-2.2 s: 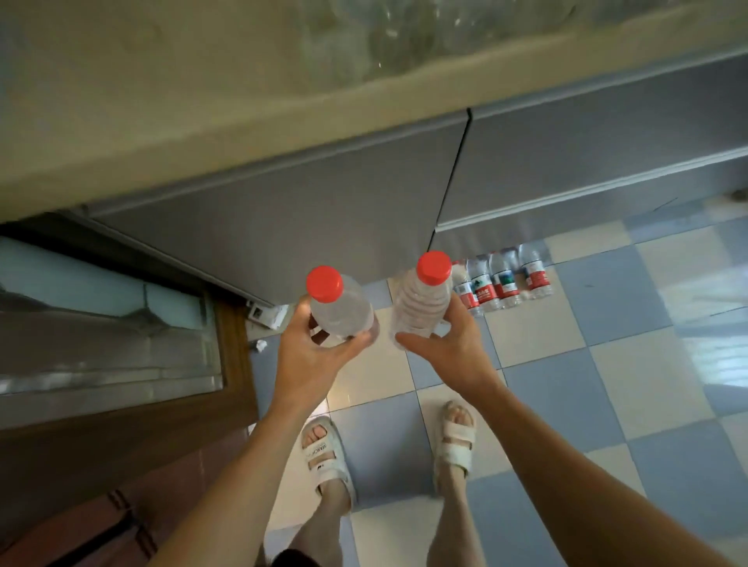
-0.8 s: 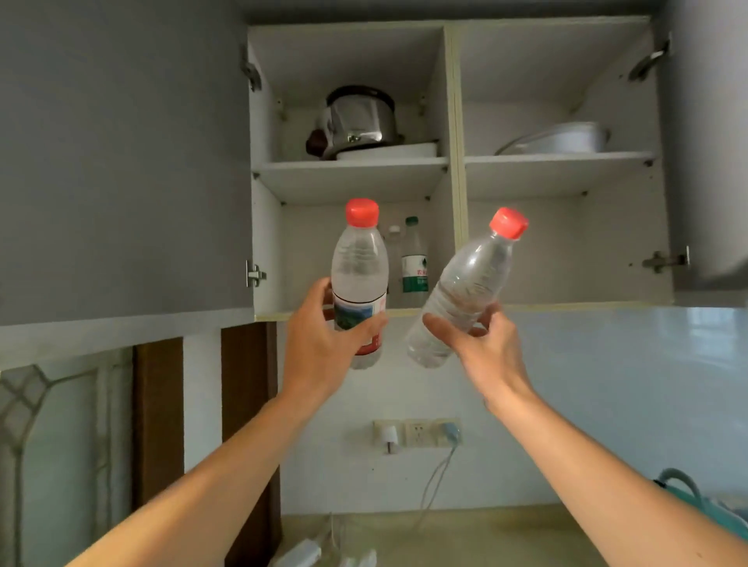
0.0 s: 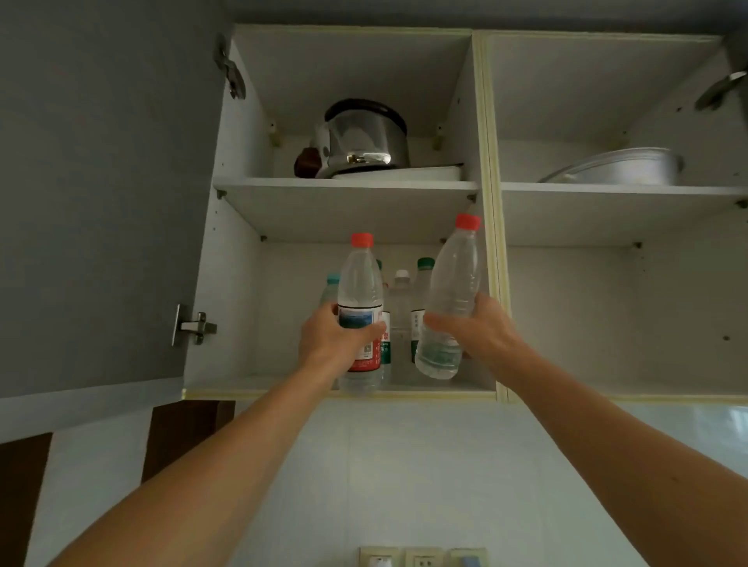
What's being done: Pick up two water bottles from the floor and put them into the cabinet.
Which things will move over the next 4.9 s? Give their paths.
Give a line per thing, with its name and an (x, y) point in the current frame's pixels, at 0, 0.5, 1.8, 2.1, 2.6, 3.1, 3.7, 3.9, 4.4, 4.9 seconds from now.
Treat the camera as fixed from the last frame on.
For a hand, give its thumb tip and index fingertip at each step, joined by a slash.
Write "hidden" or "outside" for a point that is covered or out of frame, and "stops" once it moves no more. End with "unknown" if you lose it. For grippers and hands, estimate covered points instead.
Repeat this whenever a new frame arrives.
red-capped bottle with picture label: (361, 311) (369, 317) (388, 319) stops
red-capped unlabelled bottle: (449, 299) (443, 316) stops
blue-capped bottle: (331, 293) (331, 293) (331, 293) (308, 321) (274, 322) (259, 315) (259, 316) (265, 319) (281, 326) (276, 329)
small clear capless bottle: hidden hidden (361, 333) (361, 333) (360, 336) (342, 327) (309, 330) (309, 331) (308, 333) (300, 333)
left hand: (384, 325)/(354, 308) (392, 326)/(371, 317) (340, 302)/(320, 299) (345, 333)/(317, 305) (318, 336)/(300, 320) (302, 334)/(278, 315) (294, 332)/(270, 315) (296, 331)/(272, 315) (290, 354)/(287, 279) (276, 350)/(281, 287)
right hand: (422, 317)/(440, 298) (420, 333)/(453, 325) (387, 305)/(391, 276) (333, 281)/(331, 264) (355, 298)/(361, 283) (336, 284)/(339, 274) (309, 306)/(315, 282) (304, 343)/(320, 326) (305, 348)/(315, 339) (293, 348)/(304, 321)

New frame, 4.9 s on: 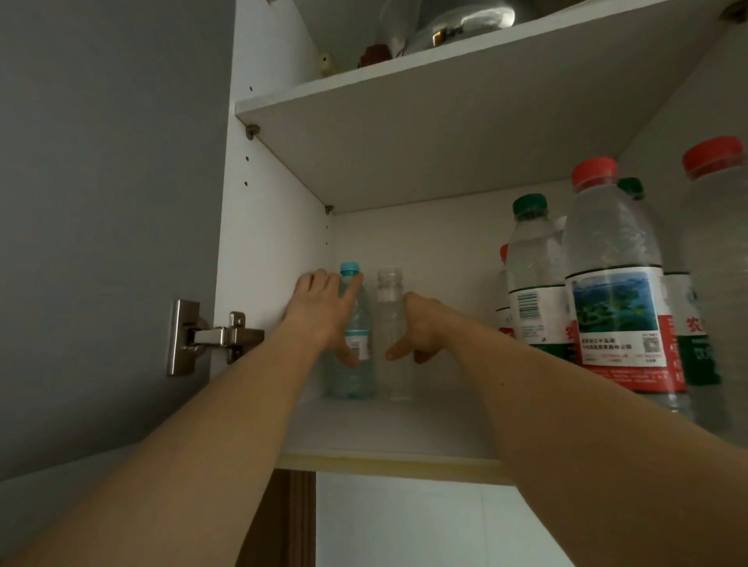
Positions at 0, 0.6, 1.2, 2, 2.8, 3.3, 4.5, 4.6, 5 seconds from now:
red-capped bottle with picture label: (616, 298) (616, 298) (616, 298) (616, 298) (624, 295) (590, 300) (458, 318) stops
blue-capped bottle: (352, 332) (346, 334) (341, 336) (333, 321) stops
small clear capless bottle: (392, 334) (388, 335) (376, 337) (373, 297) stops
green-capped bottle: (539, 290) (539, 290) (539, 290) (539, 290) (543, 306) (503, 309) (405, 323) (406, 321) (411, 324)
left hand: (359, 362)/(357, 270) (351, 362)/(353, 276) (344, 350)/(346, 278) (444, 248)/(421, 225) (560, 312)/(524, 262) (513, 317)/(491, 265) (428, 333)/(392, 263) (427, 330)/(390, 265) (416, 373)/(422, 257)
right hand: (382, 358)/(395, 317) (387, 358)/(406, 344) (379, 362)/(398, 358) (468, 211)/(467, 211) (597, 337)/(649, 247) (571, 339)/(609, 272) (455, 347)/(471, 323) (454, 347)/(470, 322) (451, 352)/(457, 251)

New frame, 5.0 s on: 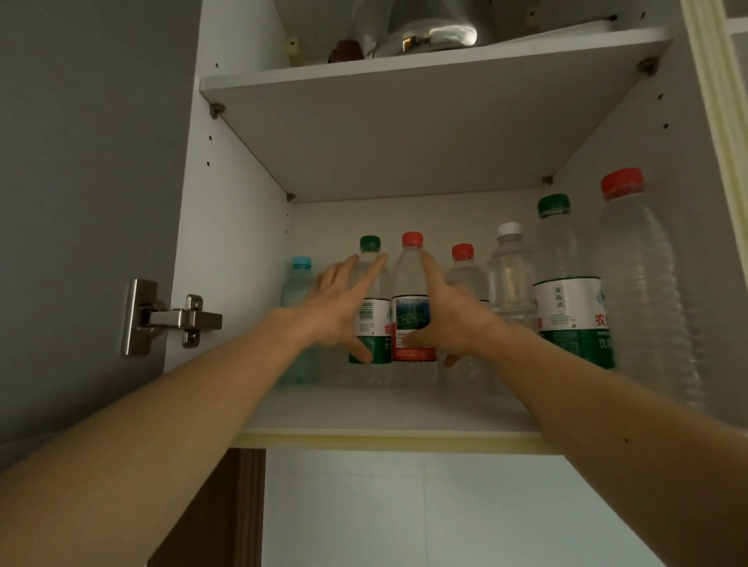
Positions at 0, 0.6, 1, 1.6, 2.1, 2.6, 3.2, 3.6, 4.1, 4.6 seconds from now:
red-capped bottle with picture label: (413, 310) (411, 309) (402, 311) (404, 313) (441, 282) stops
red-capped unlabelled bottle: (645, 292) (645, 292) (645, 292) (645, 292) (645, 292) (645, 292) (667, 265) (628, 275) (478, 295) (381, 303)
green-capped bottle: (370, 312) (373, 314) (366, 314) (366, 314) (381, 288) stops
green-capped bottle: (568, 295) (568, 295) (568, 295) (568, 295) (568, 295) (568, 295) (568, 298) (541, 294) (394, 305) (306, 310)
left hand: (371, 360)/(382, 250) (377, 357)/(384, 268) (380, 355)/(384, 271) (378, 352)/(384, 272) (381, 300)/(372, 271) (525, 239)/(489, 223) (589, 201)/(550, 190) (535, 178)/(524, 172) (401, 197)/(401, 205) (319, 215)/(314, 218)
right hand: (404, 340)/(415, 247) (406, 342)/(403, 260) (405, 345)/(400, 262) (418, 345)/(409, 268) (435, 288)/(440, 242) (589, 305)/(646, 204) (608, 328)/(708, 232) (579, 316)/(639, 263) (453, 332)/(466, 304) (365, 339)/(387, 308)

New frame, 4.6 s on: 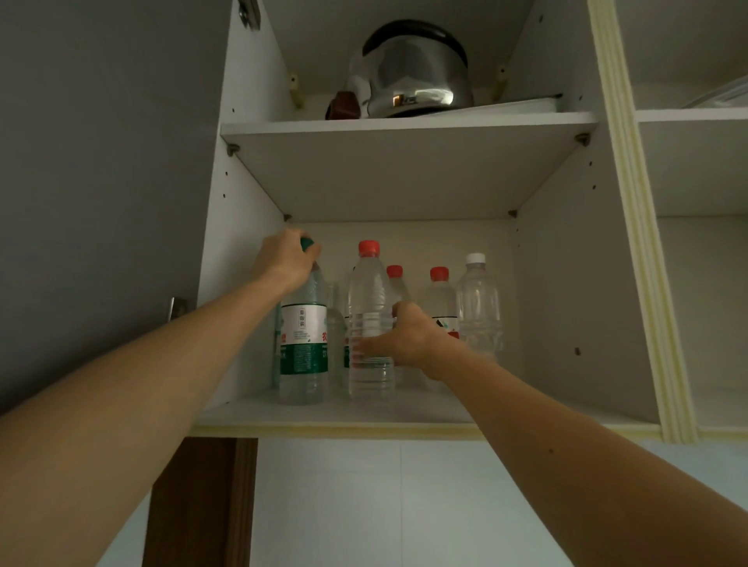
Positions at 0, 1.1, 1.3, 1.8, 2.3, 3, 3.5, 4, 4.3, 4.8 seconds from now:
red-capped unlabelled bottle: (370, 320) (388, 310) (388, 310) (388, 310) (388, 310) (388, 310) (388, 310) (372, 319) (419, 324) (501, 324)
short red-capped bottle with red label: (441, 310) (444, 329) (445, 329) (430, 331) stops
white-capped clear bottle: (478, 313) (482, 320) (491, 322) (493, 324) (468, 327) (455, 336) (464, 325) stops
left hand: (317, 241)/(312, 242) (448, 329)/(446, 264) (460, 351)/(449, 266) (444, 348)/(439, 284) (437, 345)/(437, 286) (445, 325)/(439, 288) (356, 326)/(357, 330) (349, 337)/(336, 326) (358, 340)/(335, 320) (364, 344)/(321, 305)
right hand: (355, 349)/(373, 322) (454, 329)/(476, 293) (466, 330)/(484, 298) (472, 331)/(489, 315) (464, 339)/(476, 331) (445, 353)/(456, 339) (412, 309)/(416, 290) (350, 338)/(371, 308) (407, 338)/(417, 321) (491, 339)/(517, 317)

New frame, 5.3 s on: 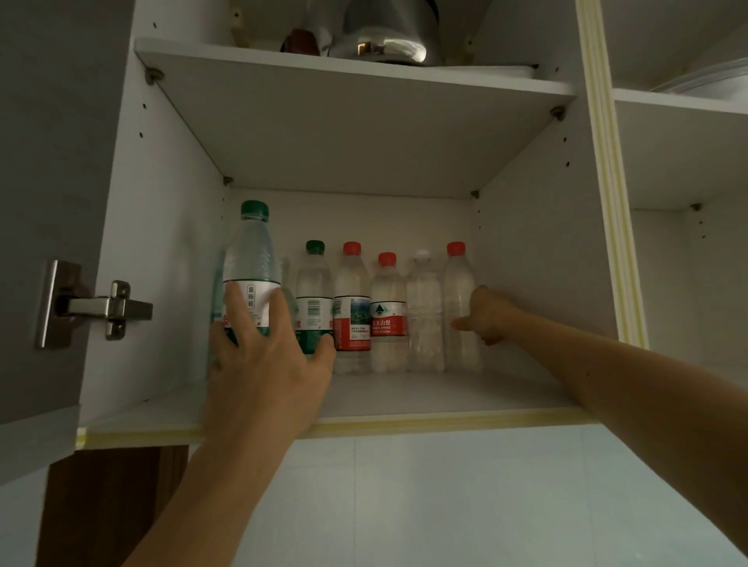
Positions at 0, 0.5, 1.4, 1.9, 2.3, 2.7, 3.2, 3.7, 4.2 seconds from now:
green-capped bottle: (251, 292) (250, 293) (261, 292) (256, 312) (256, 312) hidden hidden hidden hidden
left hand: (329, 329)/(278, 284) (331, 329)/(277, 284) (315, 312)/(279, 297) (413, 338)/(416, 360) unknown
right hand: (451, 324)/(473, 312) (453, 335)/(469, 270) (429, 312)/(439, 276) (553, 406)/(533, 409) unknown

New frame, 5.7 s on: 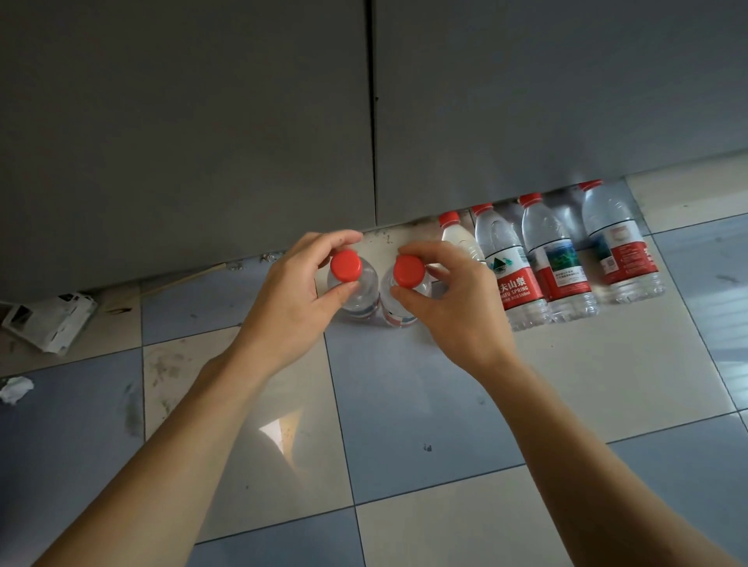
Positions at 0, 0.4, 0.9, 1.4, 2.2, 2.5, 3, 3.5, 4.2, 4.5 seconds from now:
left hand: (355, 286)/(359, 238) (368, 309)/(346, 242) (378, 314)/(343, 276) unknown
right hand: (395, 289)/(400, 254) (388, 320)/(412, 260) (383, 328)/(409, 281) unknown

